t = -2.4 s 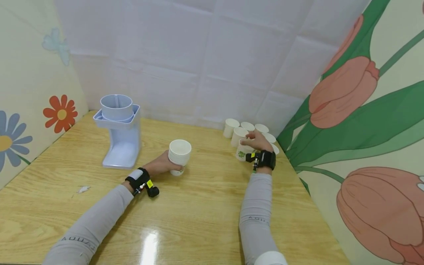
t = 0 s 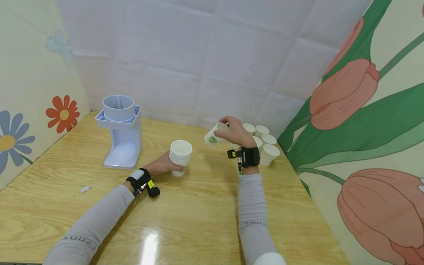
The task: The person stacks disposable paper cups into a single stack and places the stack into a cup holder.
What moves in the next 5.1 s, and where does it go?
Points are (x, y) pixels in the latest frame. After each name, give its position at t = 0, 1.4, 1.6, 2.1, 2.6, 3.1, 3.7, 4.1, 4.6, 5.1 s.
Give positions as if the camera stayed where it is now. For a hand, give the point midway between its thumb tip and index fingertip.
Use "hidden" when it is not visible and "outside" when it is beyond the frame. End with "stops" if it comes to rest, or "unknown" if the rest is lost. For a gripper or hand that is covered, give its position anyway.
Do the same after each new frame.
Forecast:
white paper cup with green logo: (215, 134) (185, 142) (184, 143) (182, 146) (180, 147) (180, 148) (180, 149) hidden hidden hidden
right hand: (225, 128) (191, 134) (188, 135) (183, 138) (181, 142) (179, 146) (183, 140) (214, 132) (244, 128) (244, 131)

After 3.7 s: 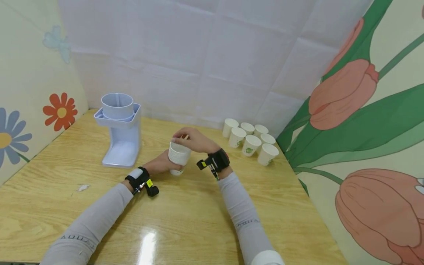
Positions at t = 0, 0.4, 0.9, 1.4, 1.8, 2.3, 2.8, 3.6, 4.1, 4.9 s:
white paper cup with green logo: (237, 137) (237, 137) (236, 138) (234, 138) (229, 141) (220, 143) (208, 144) (197, 128) (190, 133) (185, 139)
right hand: (182, 140) (213, 131) (244, 128) (243, 131) (237, 135) (225, 137) (213, 138) (205, 117) (198, 120) (187, 130)

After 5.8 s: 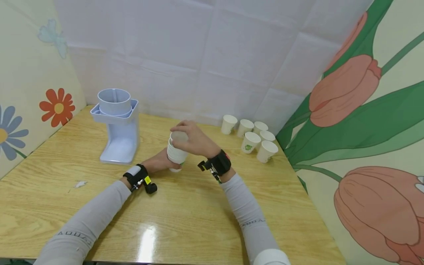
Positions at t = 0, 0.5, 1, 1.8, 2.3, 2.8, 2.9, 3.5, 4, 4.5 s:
white paper cup with green logo: (229, 124) (229, 124) (229, 124) (229, 124) (227, 125) (225, 126) (226, 126) (225, 126) (221, 129) (217, 133)
right hand: (179, 137) (178, 140) (177, 141) (206, 114) (228, 110) (233, 116) (233, 117) (232, 121) (228, 122) (222, 126)

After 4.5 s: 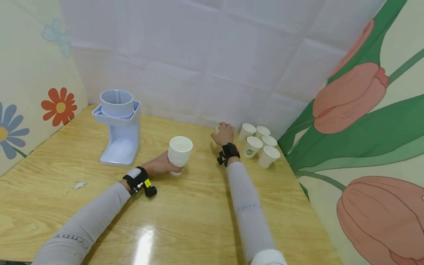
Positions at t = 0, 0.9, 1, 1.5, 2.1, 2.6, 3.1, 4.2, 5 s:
white paper cup with green logo: (219, 136) (218, 143) (216, 144) (210, 141) (202, 133) (195, 131) (189, 136) (180, 144) (178, 146)
right hand: (224, 129) (224, 135) (222, 136) (215, 132) (207, 122) (202, 119) (193, 123) (181, 139) (178, 142)

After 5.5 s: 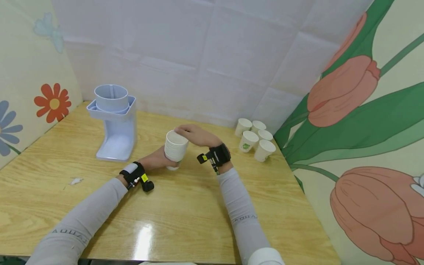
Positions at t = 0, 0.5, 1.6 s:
right hand: (183, 130) (205, 127) unknown

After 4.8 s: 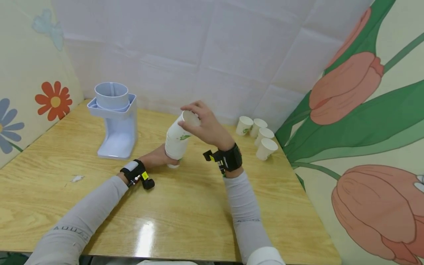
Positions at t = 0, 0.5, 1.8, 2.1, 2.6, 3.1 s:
white paper cup with green logo: (185, 126) (183, 129) (179, 133) (177, 136) (177, 137) hidden
right hand: (189, 116) (186, 120) (180, 128) (178, 132) (177, 134) (184, 121)

